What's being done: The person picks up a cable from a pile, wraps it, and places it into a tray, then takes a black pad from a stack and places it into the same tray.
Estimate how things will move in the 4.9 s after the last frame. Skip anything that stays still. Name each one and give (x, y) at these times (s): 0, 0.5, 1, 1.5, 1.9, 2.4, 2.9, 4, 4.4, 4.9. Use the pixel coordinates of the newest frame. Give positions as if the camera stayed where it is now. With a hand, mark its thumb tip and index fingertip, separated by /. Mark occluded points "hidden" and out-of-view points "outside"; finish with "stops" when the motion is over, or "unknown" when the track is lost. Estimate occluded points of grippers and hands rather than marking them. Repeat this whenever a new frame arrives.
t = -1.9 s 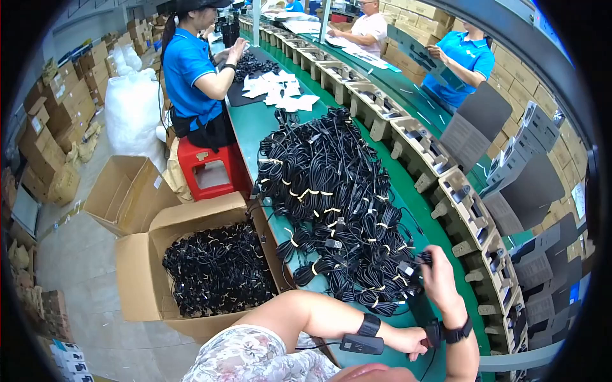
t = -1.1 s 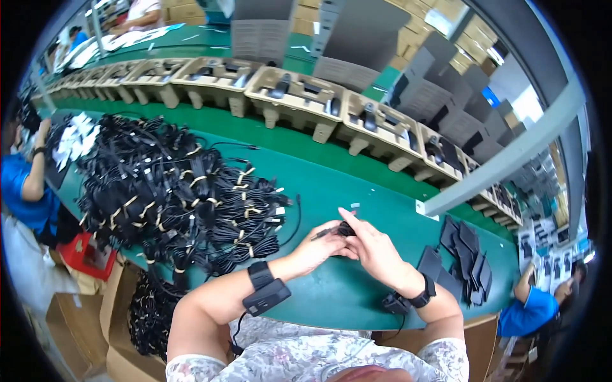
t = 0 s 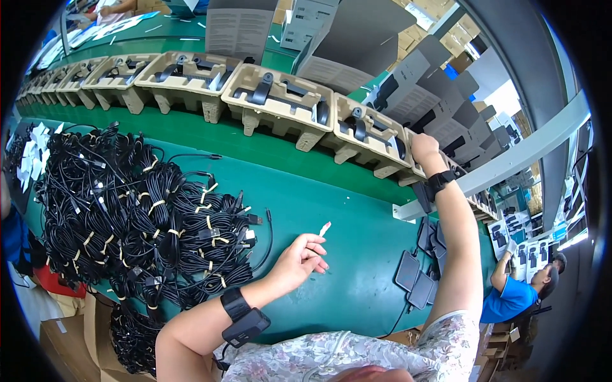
coiled black cable: hidden hidden hidden hidden hidden hidden hidden (347, 240) (301, 253) (319, 283)
flat black pad: (407, 270) (407, 270) (407, 270) (412, 262) (430, 151) (408, 133) hidden hidden hidden hidden
left hand: (320, 258)/(323, 241) (317, 254)/(321, 238) (315, 253)/(320, 239) (322, 262)/(328, 251) (319, 263)/(326, 252) (310, 257)/(320, 246) (308, 269)/(318, 261) (287, 252)/(287, 233) (299, 256)/(314, 250) (317, 271)/(323, 278)
right hand: (414, 145)/(416, 148) (410, 141)/(410, 139) (412, 168)/(403, 157) (409, 284)/(411, 260) (442, 162)/(449, 155) (412, 118)/(409, 111) (365, 137)/(364, 132) (354, 253)/(350, 239) (310, 255)/(314, 240) (315, 295)/(312, 268)

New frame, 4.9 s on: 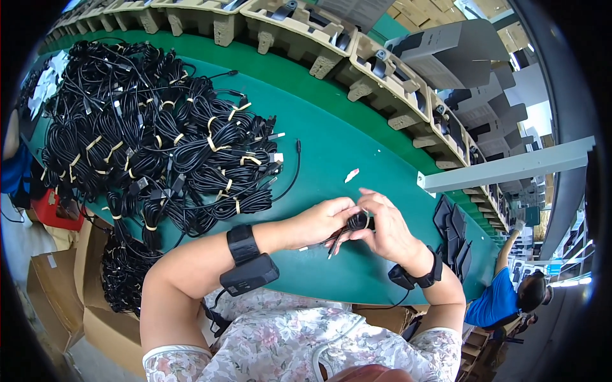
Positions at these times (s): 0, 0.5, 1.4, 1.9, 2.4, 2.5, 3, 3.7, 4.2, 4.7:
coiled black cable: (356, 223) (461, 105) (448, 106) hidden hidden hidden hidden hidden hidden hidden
flat black pad: (425, 265) (425, 265) (425, 265) (425, 265) (425, 265) (425, 265) (418, 261) (460, 107) (434, 122) (441, 114)
left hand: (356, 210)/(359, 220) (353, 196)/(355, 191) unknown
right hand: (350, 236)/(354, 203) (465, 107)/(469, 99) (446, 111)/(451, 106) (440, 107)/(445, 108) (440, 114)/(444, 113) (443, 120)/(449, 112) (416, 256)/(435, 249) (475, 105)/(479, 107) (438, 107)/(437, 111) (448, 109)/(452, 111)

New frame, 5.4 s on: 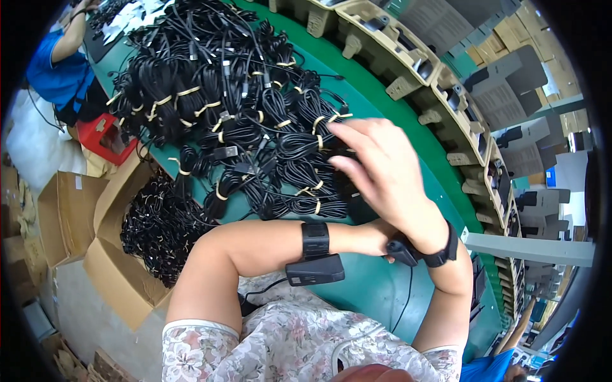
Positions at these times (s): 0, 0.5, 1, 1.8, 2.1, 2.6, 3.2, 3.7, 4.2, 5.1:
coiled black cable: hidden (426, 179) (425, 216) (523, 175) (510, 174) hidden hidden hidden hidden hidden
flat black pad: (450, 295) (450, 295) (450, 295) (450, 295) (450, 295) (450, 295) (450, 295) (450, 295) (454, 283) (497, 153)
left hand: (401, 243)/(406, 241) (412, 244)/(428, 236) (424, 226)/(430, 224) (421, 220)/(422, 209) (422, 221)/(423, 210) (424, 220)/(426, 211) (429, 221)/(431, 212) (428, 222)/(432, 212) (425, 221)/(428, 213) (410, 219)/(416, 214)
right hand: (340, 158)/(339, 142) (430, 190)/(437, 178) (425, 225)/(434, 211) (523, 176)/(527, 172) (513, 175)/(516, 177) (503, 164)/(504, 173) (502, 171)/(501, 170) (492, 243)/(496, 235) (460, 297)/(466, 281) (507, 157)/(507, 162)

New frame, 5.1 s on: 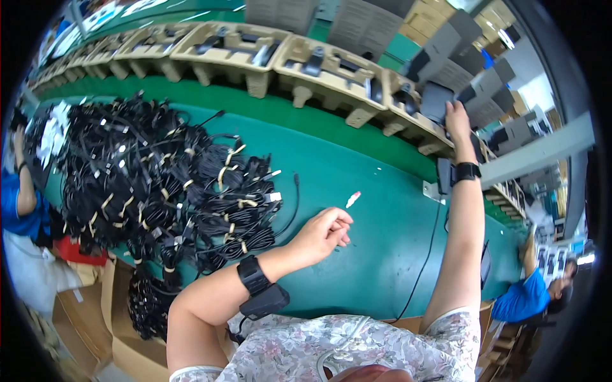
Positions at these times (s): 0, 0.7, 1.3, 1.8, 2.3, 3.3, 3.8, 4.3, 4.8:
coiled black cable: hidden hidden hidden (233, 181) (372, 250) (415, 195) (471, 118) hidden hidden
left hand: (344, 231)/(350, 222) (340, 257)/(344, 246) (344, 250)/(350, 248) (347, 262)/(352, 264) (352, 279)/(356, 271) (353, 240)/(355, 230) (361, 231)/(362, 220) (357, 223)/(358, 214) (357, 222)/(359, 213)
right hand: (447, 102)/(451, 106) (219, 225)/(209, 213) (216, 188)/(223, 165) (225, 207)/(228, 186) (389, 228)/(390, 217) (416, 217)/(418, 200) (474, 111)/(478, 119) (461, 103)/(466, 108) (453, 110)/(461, 112)

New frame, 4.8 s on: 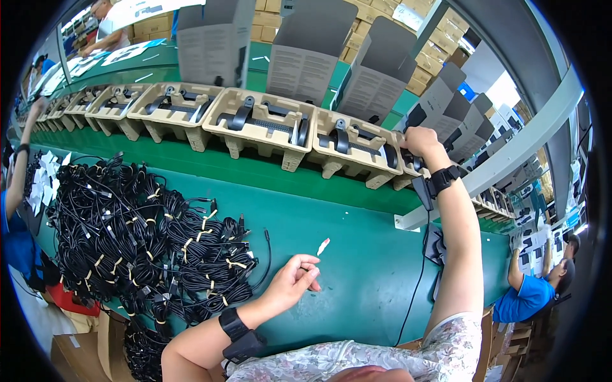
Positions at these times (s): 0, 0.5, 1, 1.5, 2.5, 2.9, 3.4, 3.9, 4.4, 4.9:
flat black pad: hidden hidden hidden hidden (378, 262) (365, 268) (346, 261) (420, 156) (412, 155) hidden
left hand: (316, 272)/(318, 263) (314, 271)/(315, 261) (330, 269)/(331, 257) (339, 280)/(341, 269) (328, 284)/(331, 272) (327, 284)/(328, 269) (326, 288)/(328, 269) unknown
right hand: (402, 143)/(412, 142) (400, 145)/(404, 144) (417, 153)/(418, 146) (459, 239)/(463, 233) (388, 273)/(397, 251) (368, 270)/(375, 249) (362, 248)/(360, 237) (427, 133)/(424, 128) (414, 146)/(413, 139) (220, 246)/(212, 238)

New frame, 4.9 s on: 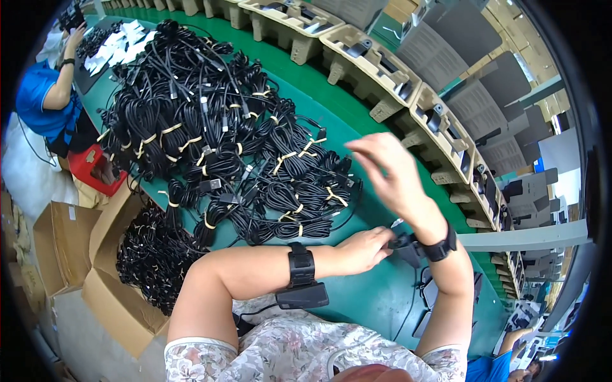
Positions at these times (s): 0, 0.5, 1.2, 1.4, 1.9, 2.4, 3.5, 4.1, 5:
coiled black cable: hidden (328, 132) (403, 217) (403, 243) (506, 185) hidden hidden hidden hidden
flat black pad: (441, 278) (441, 278) (441, 278) (441, 278) (441, 278) (441, 278) (441, 278) (441, 278) (485, 194)
left hand: (386, 248)/(391, 237) (382, 259)/(388, 254) (399, 224)/(407, 228) (396, 232)/(400, 240) (404, 234)/(404, 229) (405, 231)/(405, 225) (403, 226)/(404, 221) (400, 231)/(403, 225) (402, 237)/(402, 236)
right hand: (360, 156)/(357, 145) (329, 159)/(339, 147) (410, 226)/(418, 205) (403, 242)/(408, 223) (504, 180)/(510, 180) (501, 181)/(502, 183) (489, 176)/(490, 176) (490, 180)/(490, 174) (489, 203)/(491, 208)

